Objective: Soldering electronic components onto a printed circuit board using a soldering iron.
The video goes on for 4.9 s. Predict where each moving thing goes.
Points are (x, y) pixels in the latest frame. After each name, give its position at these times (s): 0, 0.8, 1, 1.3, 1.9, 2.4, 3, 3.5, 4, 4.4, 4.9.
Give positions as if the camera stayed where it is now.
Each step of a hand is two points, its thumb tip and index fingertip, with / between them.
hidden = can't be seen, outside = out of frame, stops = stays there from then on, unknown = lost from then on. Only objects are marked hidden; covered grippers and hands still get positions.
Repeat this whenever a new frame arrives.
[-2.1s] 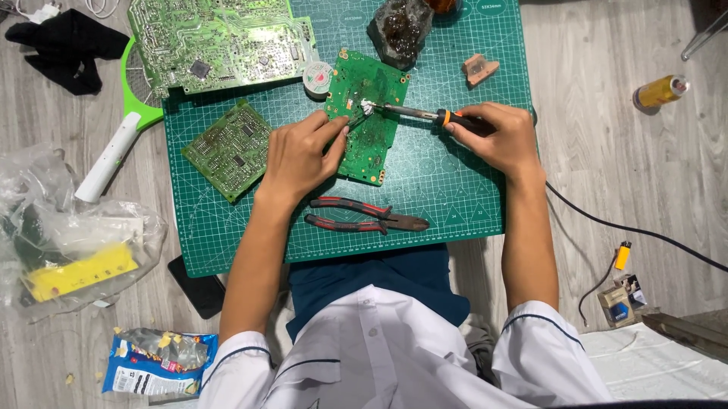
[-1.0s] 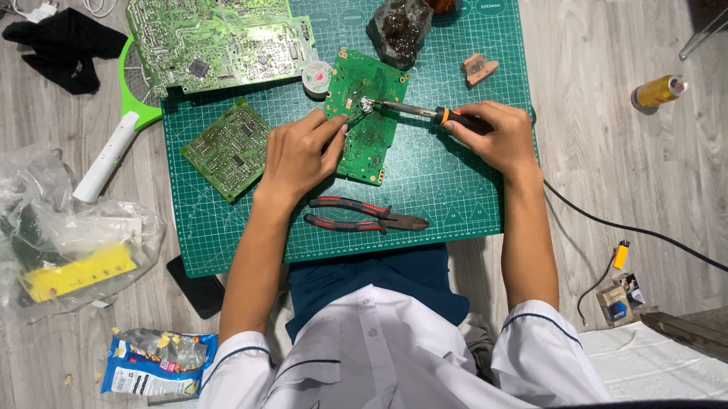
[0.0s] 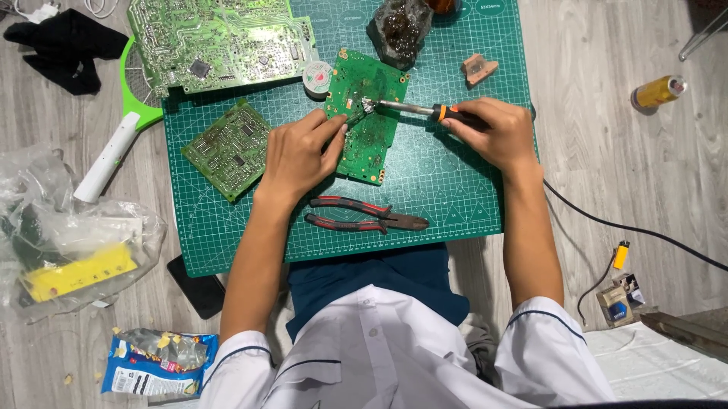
soldering iron with black and orange handle: (438, 112) (436, 108) (441, 104) (440, 103) (459, 116) (457, 117) (450, 128) (446, 125) (448, 124) (449, 129) (449, 130)
right hand: (447, 117)/(457, 107) (446, 109)/(457, 102) (455, 107)/(463, 95) (454, 107)/(463, 95) (470, 123)/(477, 109) (464, 126)/(475, 117) (462, 132)/(470, 121) (456, 129)/(464, 117) (457, 131)/(465, 119) (458, 134)/(465, 122) (457, 136)/(464, 124)

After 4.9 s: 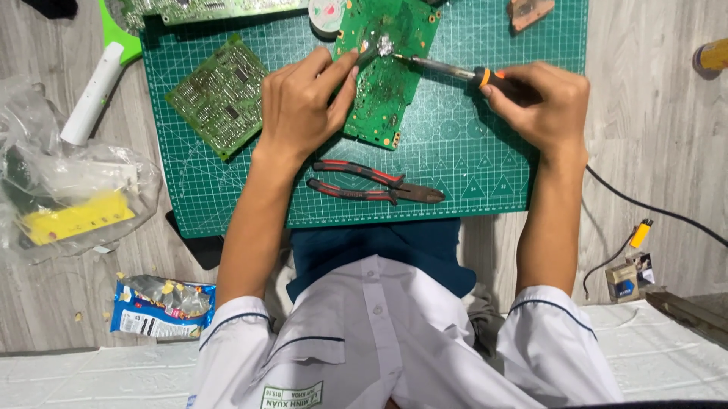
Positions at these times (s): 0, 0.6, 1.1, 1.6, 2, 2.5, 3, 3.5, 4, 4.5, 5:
soldering iron with black and orange handle: (481, 77) (481, 78) (481, 76) (479, 76) (479, 76) (478, 75) (477, 75) (476, 73) (477, 71) (475, 64) (469, 57)
thin metal tweezers: (362, 60) (362, 61) (361, 63) (361, 63) (362, 61) (363, 61) (362, 62) (363, 62) (362, 60) (298, 46) (285, 148)
left hand: (348, 65)/(354, 51) (348, 65)/(356, 52) (348, 66)/(355, 56) (349, 67)/(356, 58) (349, 67)/(356, 57) (350, 68)/(357, 58) (349, 66)/(356, 59) (351, 67)/(356, 57) (348, 66)/(355, 56) (297, 54)/(297, 35) (290, 150)/(280, 130)
right hand: (490, 85)/(501, 71) (493, 85)/(502, 73) (490, 85)/(501, 71) (489, 85)/(500, 72) (488, 83)/(499, 70) (487, 83)/(498, 70) (485, 83)/(498, 71) (484, 81)/(496, 69) (484, 80)/(498, 67) (481, 72)/(496, 59) (478, 66)/(489, 52)

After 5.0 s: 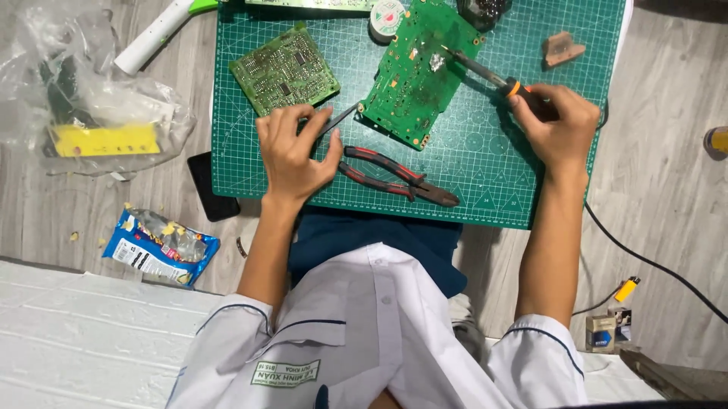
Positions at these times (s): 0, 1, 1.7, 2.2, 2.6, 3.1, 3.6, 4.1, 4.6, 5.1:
soldering iron with black and orange handle: (511, 87) (514, 84) (524, 81) stops
thin metal tweezers: (336, 120) (324, 130) stops
black smartphone: (209, 191) (208, 176) (157, 176) (175, 149) (171, 128) (170, 113) (161, 121) (153, 123) (162, 114) (153, 104)
left hand: (334, 128)/(331, 107) (231, 175)/(189, 177) (103, 205)/(130, 155) (134, 167)/(134, 134) (158, 158)/(120, 119) (190, 145)/(143, 105) (131, 149)/(148, 99) (134, 148)/(128, 107) (118, 152)/(131, 93) (178, 134)/(106, 115)
right hand: (517, 97)/(530, 87) (519, 90)/(536, 86) (529, 89)/(545, 84) (526, 93)/(541, 88) stops

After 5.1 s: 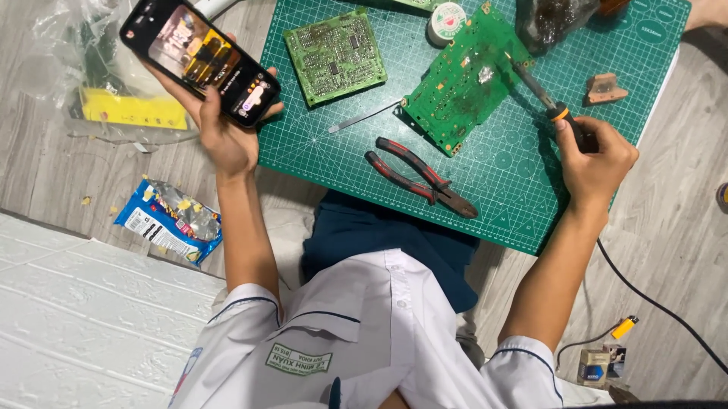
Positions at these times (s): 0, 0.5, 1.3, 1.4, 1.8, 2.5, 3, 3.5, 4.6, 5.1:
black smartphone: (200, 59) (222, 69) (226, 72) (226, 71) (239, 77) (230, 75) stops
left hand: (221, 91)/(153, 59) (198, 83)/(181, 44) (243, 102)/(185, 47) (243, 102)/(185, 47) (246, 99)/(197, 51) (254, 100)/(185, 48) (258, 109)/(188, 51) (254, 94)/(185, 52) (255, 102)/(183, 53) (259, 102)/(186, 54)

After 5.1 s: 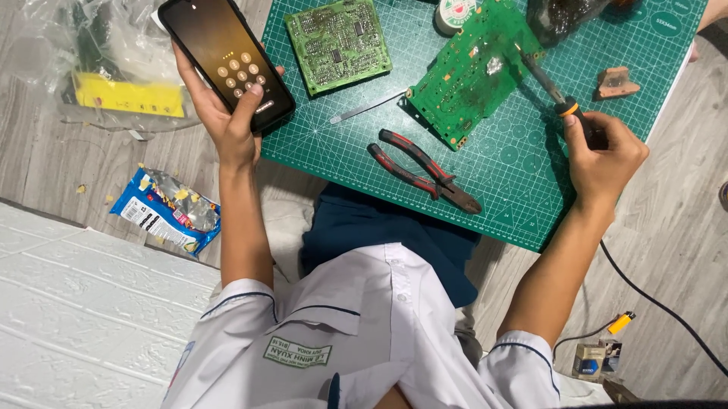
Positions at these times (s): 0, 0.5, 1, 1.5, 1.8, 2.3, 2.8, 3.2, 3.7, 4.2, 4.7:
black smartphone: (226, 61) (236, 61) (236, 62) (233, 62) (243, 70) (244, 72) (242, 73) (244, 72) (245, 85) (249, 86) (242, 81)
left hand: (257, 90)/(181, 37) (256, 90)/(191, 32) (252, 89)/(192, 32) (233, 87)/(192, 36) (178, 41)/(201, 23) (182, 32)/(201, 39) (202, 49)/(200, 33) (208, 63)/(204, 27) (287, 124)/(168, 45) (237, 93)/(153, 45) (237, 73)/(166, 21)

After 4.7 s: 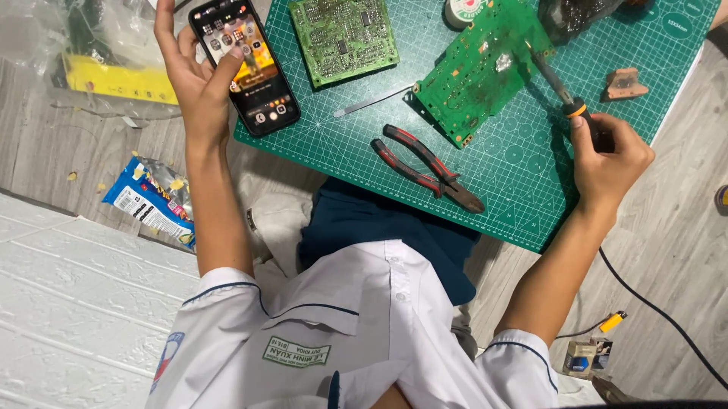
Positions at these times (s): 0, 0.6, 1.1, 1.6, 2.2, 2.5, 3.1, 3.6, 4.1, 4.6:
soldering iron with black and orange handle: (574, 108) (574, 109) (575, 110) (576, 109) (576, 109) (575, 110) (573, 110) (566, 113) stops
black smartphone: (245, 66) (240, 70) (245, 71) (244, 72) (251, 75) stops
left hand: (240, 57)/outside (230, 27)/outside (234, 92)/(194, 28) (237, 102)/(199, 30) (276, 114)/(178, 41) (280, 119)/(180, 45) (243, 101)/(177, 17) (242, 99)/(178, 24) (239, 89)/(180, 24) (231, 81)/(181, 21)
right hand: (577, 119)/(591, 117) (576, 119)/(589, 117) (576, 119)/(590, 118) (578, 120)/(591, 117) (577, 120)/(590, 118) (577, 121)/(589, 119) (575, 121)/(588, 119) (567, 125)/(584, 122) stops

